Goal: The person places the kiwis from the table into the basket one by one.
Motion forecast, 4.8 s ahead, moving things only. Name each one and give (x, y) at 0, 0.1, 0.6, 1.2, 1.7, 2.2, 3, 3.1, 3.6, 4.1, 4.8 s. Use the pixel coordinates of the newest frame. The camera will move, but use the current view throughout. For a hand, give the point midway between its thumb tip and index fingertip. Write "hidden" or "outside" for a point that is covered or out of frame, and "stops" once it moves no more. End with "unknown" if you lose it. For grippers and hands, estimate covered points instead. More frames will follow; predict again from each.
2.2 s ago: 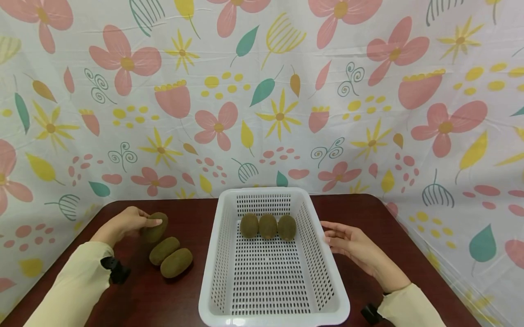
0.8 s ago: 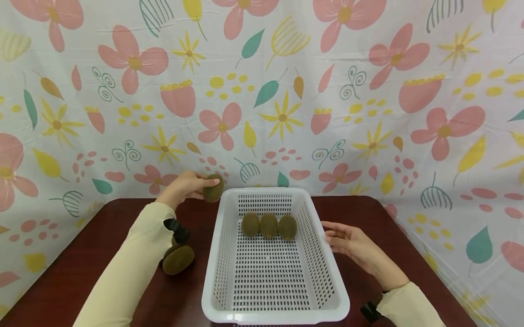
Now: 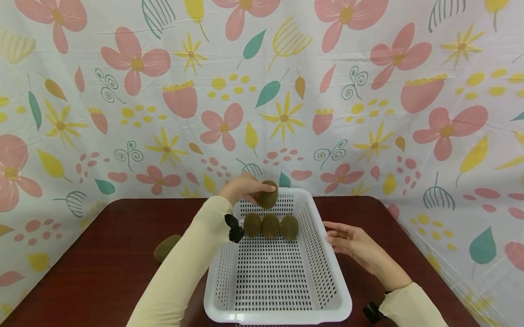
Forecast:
brown kiwi: (267, 194) (273, 199) (291, 225) (297, 243) (299, 253) stops
left hand: (277, 191) (283, 195) (303, 219) (308, 232) (309, 242) (308, 240) (299, 235) (298, 235) (285, 218) (257, 199) (208, 197)

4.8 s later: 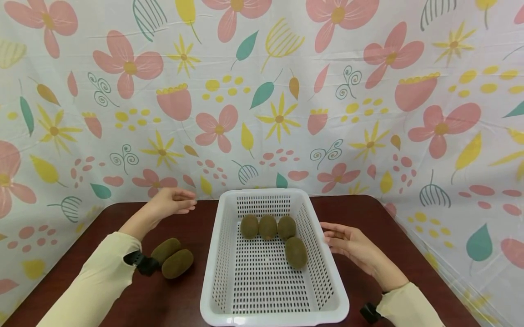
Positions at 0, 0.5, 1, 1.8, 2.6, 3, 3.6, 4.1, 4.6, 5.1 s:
brown kiwi: (165, 251) (165, 251) (165, 251) (166, 251) (167, 248) (174, 235) (195, 210) (219, 195) (247, 199) (272, 214)
left hand: (204, 199) (186, 215) (184, 236) (179, 244) (178, 242) (184, 230) (202, 200) (230, 188) (259, 195) (284, 205)

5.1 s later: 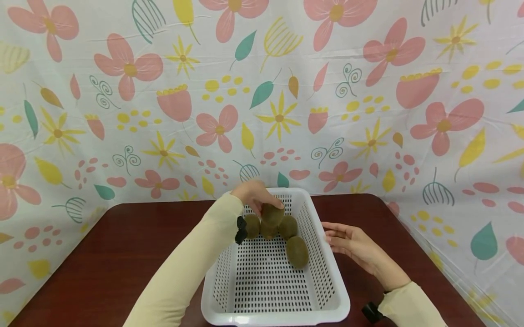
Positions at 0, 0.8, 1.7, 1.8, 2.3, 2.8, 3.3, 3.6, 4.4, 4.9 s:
brown kiwi: (273, 213) (273, 246) (276, 251) stops
left hand: (285, 204) (284, 239) (280, 242) (279, 239) (271, 227) (247, 213) (211, 221) (197, 238) (195, 258) (198, 260)

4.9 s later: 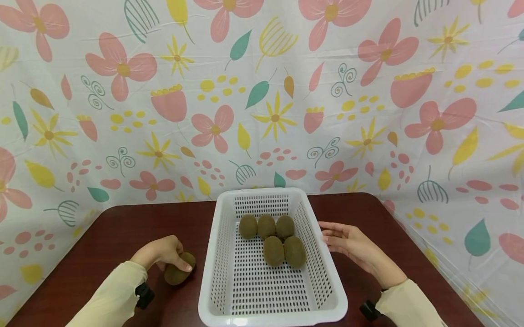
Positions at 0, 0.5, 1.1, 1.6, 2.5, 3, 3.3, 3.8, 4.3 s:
brown kiwi: (179, 269) (180, 264) (187, 229) (217, 213) (250, 235) (251, 244) (252, 248) (253, 251) hidden
left hand: (194, 262) (194, 262) (199, 224) (230, 209) (266, 226) (264, 233) (265, 236) (262, 239) unknown

